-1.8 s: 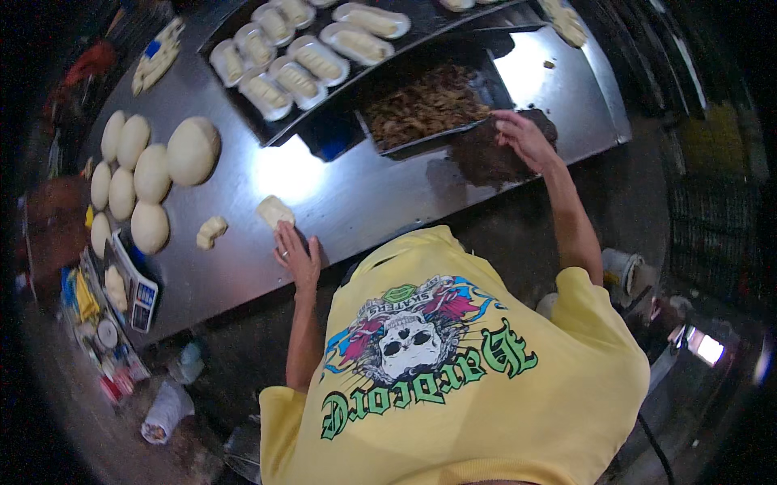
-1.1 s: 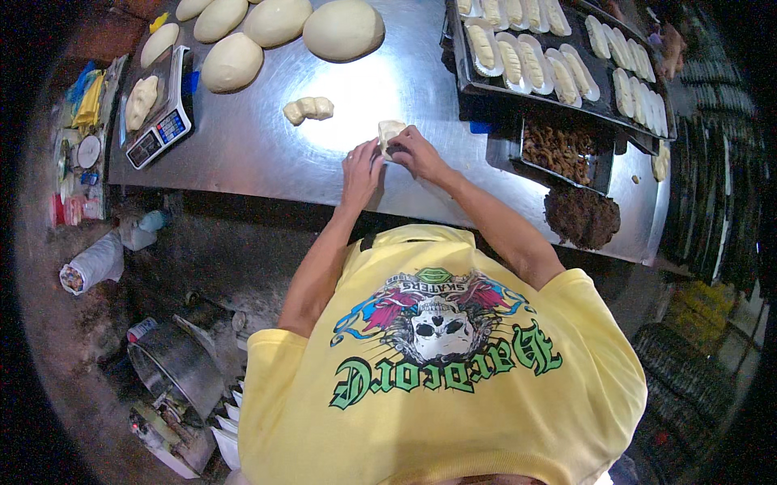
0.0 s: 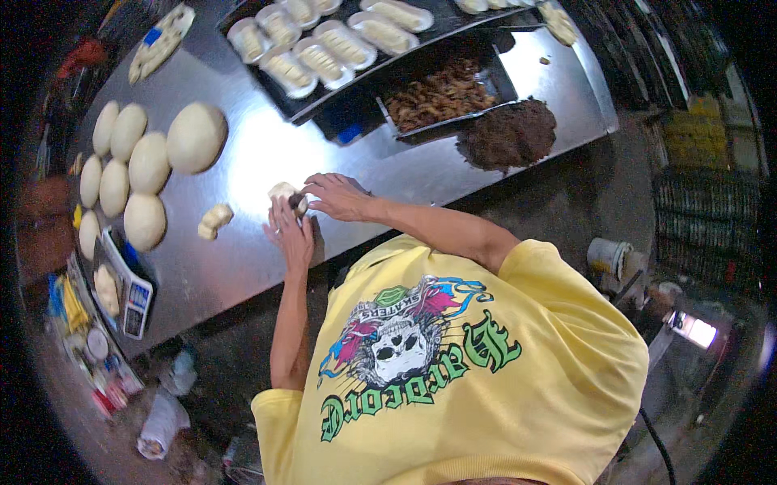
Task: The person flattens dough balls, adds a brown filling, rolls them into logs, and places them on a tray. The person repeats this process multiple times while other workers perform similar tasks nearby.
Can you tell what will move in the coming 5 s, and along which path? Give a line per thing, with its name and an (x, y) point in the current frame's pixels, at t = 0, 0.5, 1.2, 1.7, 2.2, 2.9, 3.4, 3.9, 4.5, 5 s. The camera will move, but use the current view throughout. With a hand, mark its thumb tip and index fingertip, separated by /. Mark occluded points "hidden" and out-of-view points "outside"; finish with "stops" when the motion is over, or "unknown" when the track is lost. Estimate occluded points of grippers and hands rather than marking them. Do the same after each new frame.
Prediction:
brown filling strip: hidden hidden hidden hidden (438, 83) (400, 110) (291, 196) (292, 193) (295, 197) (289, 200)
brown filling strip: hidden hidden hidden hidden hidden hidden hidden hidden (369, 130) (294, 198)
left hand: (303, 217)/(284, 198) (322, 209)/(317, 194) (326, 188)/(329, 178) (326, 202)/(328, 191) (309, 228)/(310, 218) (281, 238)/(281, 229) (281, 207)/(277, 198) (285, 199)/(286, 191) (289, 207)/(289, 195) (287, 205)/(291, 190)
right hand: (310, 208)/(304, 191) (490, 95)/(491, 93) (425, 132)/(431, 126) (413, 129)/(424, 112) (439, 80)/(431, 82) (400, 112)/(397, 108) (298, 195)/(294, 190) (331, 148)/(330, 144) (379, 139)/(376, 136) (303, 205)/(299, 197)

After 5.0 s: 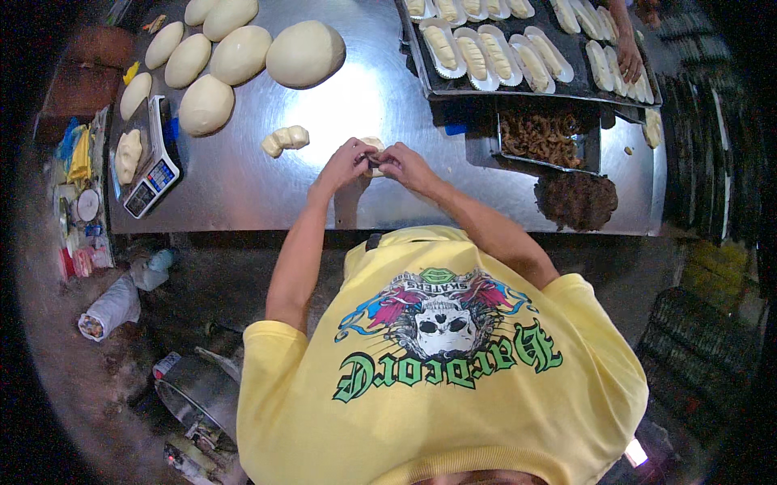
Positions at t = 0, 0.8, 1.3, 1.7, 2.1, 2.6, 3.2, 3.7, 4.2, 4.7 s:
left hand: (363, 162)/(373, 150) (375, 173)/(377, 154) (374, 172)/(374, 159) (362, 152)/(350, 131) (364, 142)/(347, 121) (379, 178)/(374, 163) (370, 166)/(367, 160) (367, 155)/(337, 126) (360, 148)/(357, 132) (360, 139)/(351, 122)
right hand: (382, 169)/(382, 160) (389, 169)/(386, 150) (382, 168)/(382, 158) (386, 149)/(393, 142) (382, 142)/(394, 131) (383, 178)/(375, 161) (378, 159)/(379, 153) (385, 153)/(400, 135) (387, 143)/(393, 129) (375, 135)/(386, 123)

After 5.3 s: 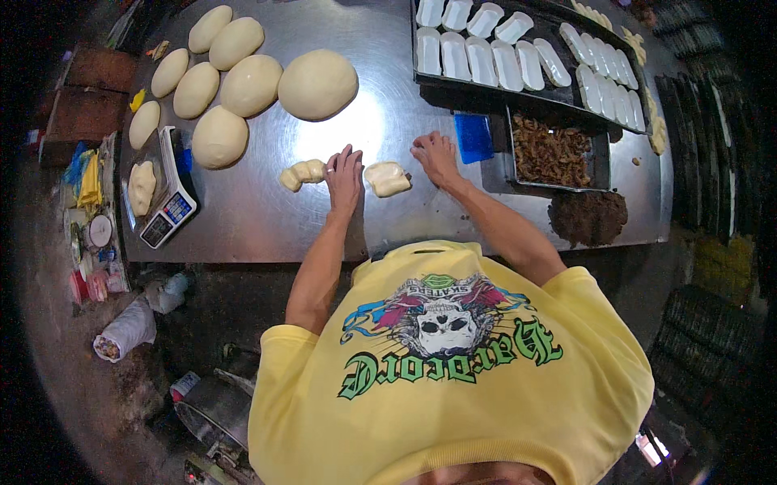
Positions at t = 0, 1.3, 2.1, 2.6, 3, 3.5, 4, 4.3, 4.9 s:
small dough piece: (387, 178) (388, 179) (388, 177) (386, 175) (383, 171) (388, 158) (394, 157) (384, 159) (389, 164)
blue plastic dough scraper: (474, 137) (474, 137) (474, 137) (474, 137) (474, 137) (464, 143) (426, 154) (393, 144) (363, 163)
left hand: (365, 170)/(355, 153) (376, 165)/(359, 144) (384, 176)/(371, 170) (386, 182)/(379, 172) (372, 158)/(361, 155) (393, 163)/(379, 141) (394, 165)/(389, 150) (383, 168)/(367, 136) (374, 178)/(347, 148)
right hand: (409, 163)/(412, 147) (388, 162)/(402, 148) (390, 172)/(400, 165) (395, 179)/(396, 171) (391, 155)/(398, 147) (453, 156)/(490, 139) (429, 152)/(444, 137) (401, 149)/(412, 124) (377, 170)/(385, 141)

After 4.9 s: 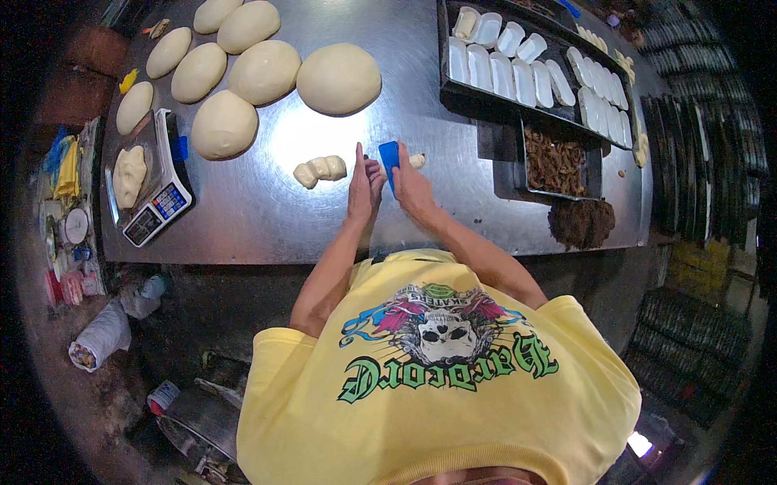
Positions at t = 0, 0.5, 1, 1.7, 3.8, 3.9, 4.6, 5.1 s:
small dough piece: (398, 165) (388, 167) (394, 167) (472, 47) hidden hidden (449, 59) (449, 59)
small dough piece: (335, 167) (335, 167) (335, 167) (335, 167) (555, 90) (598, 77) (400, 189) (397, 188)
blue plastic dough scraper: (390, 161) (399, 149) (476, 157) stops
left hand: (383, 178)/(359, 146) (384, 177)/(380, 159) (338, 202)/(339, 191) (298, 178)/(286, 168) (369, 213)/(376, 203) (362, 216)/(366, 207) (396, 221)/(389, 194) (384, 193)/(378, 169)
right hand: (394, 169)/(403, 141) (404, 164)/(413, 136) (409, 164)/(402, 149) (466, 45)/(486, 36) (476, 125)/(498, 101) (505, 96)/(538, 74) (410, 217)/(406, 193) (397, 188)/(391, 165)

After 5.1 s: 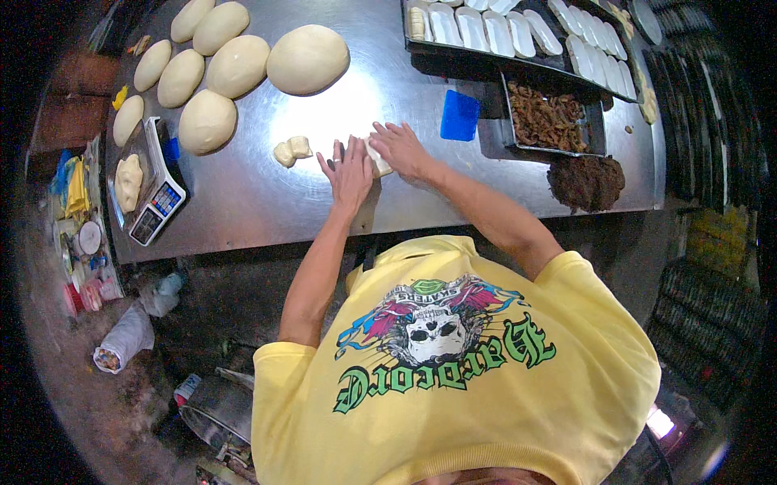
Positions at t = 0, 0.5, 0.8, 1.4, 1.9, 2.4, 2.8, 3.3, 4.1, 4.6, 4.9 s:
dab of dark brown paste: hidden hidden hidden hidden (415, 166) (377, 164) (379, 164) (382, 164) (382, 164) (382, 164) hidden
brown filling strip: hidden hidden hidden hidden hidden hidden hidden hidden hidden (413, 138) (382, 160)
left hand: (370, 165)/(363, 142) (400, 195)/(386, 166) (404, 193)/(385, 167) (401, 192)/(381, 167) (384, 194)/(377, 173) (381, 168)/(377, 153) (381, 184)/(374, 160) (372, 179)/(357, 158) (365, 178)/(361, 166) (358, 176)/(357, 166) (373, 169)/(369, 154)
right hand: (381, 158)/(374, 136) (440, 169)/(434, 160) (596, 161)/(596, 159) (609, 175)/(613, 169) (414, 174)/(412, 160) (388, 165)/(379, 155) (396, 186)/(385, 159) (435, 144)/(433, 135) (532, 103)/(525, 108) (421, 139)/(418, 145) (393, 167)/(390, 154)

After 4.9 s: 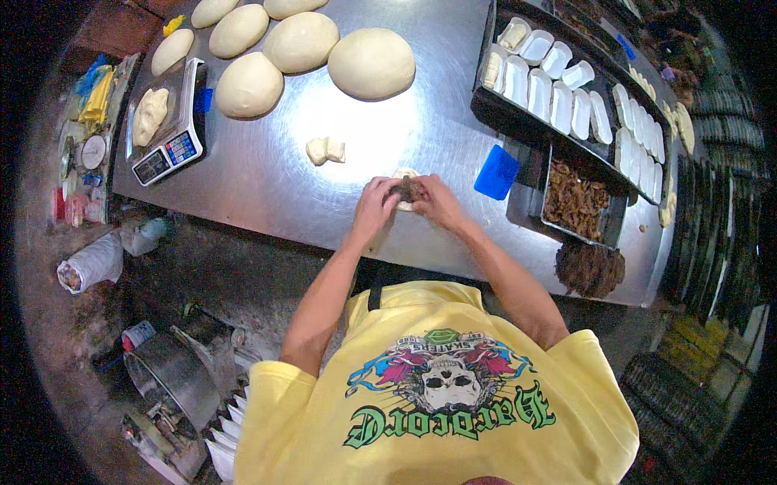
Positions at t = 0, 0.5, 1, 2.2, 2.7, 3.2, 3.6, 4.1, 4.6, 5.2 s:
left hand: (396, 195)/(396, 179) (395, 187)/(398, 177) (403, 203)/(407, 185) (393, 183)/(385, 153) (405, 164)/(394, 134) (398, 210)/(405, 189) (402, 201)/(403, 185) (406, 187)/(403, 180) (406, 182)/(379, 132) (401, 179)/(385, 138)
right hand: (415, 199)/(416, 185) (420, 203)/(415, 191) (416, 204)/(417, 188) (423, 185)/(436, 174) (417, 167)/(434, 159) (413, 213)/(410, 193) (411, 207)/(410, 187) (411, 189)/(415, 183) (417, 181)/(441, 165) (419, 178)/(434, 158)

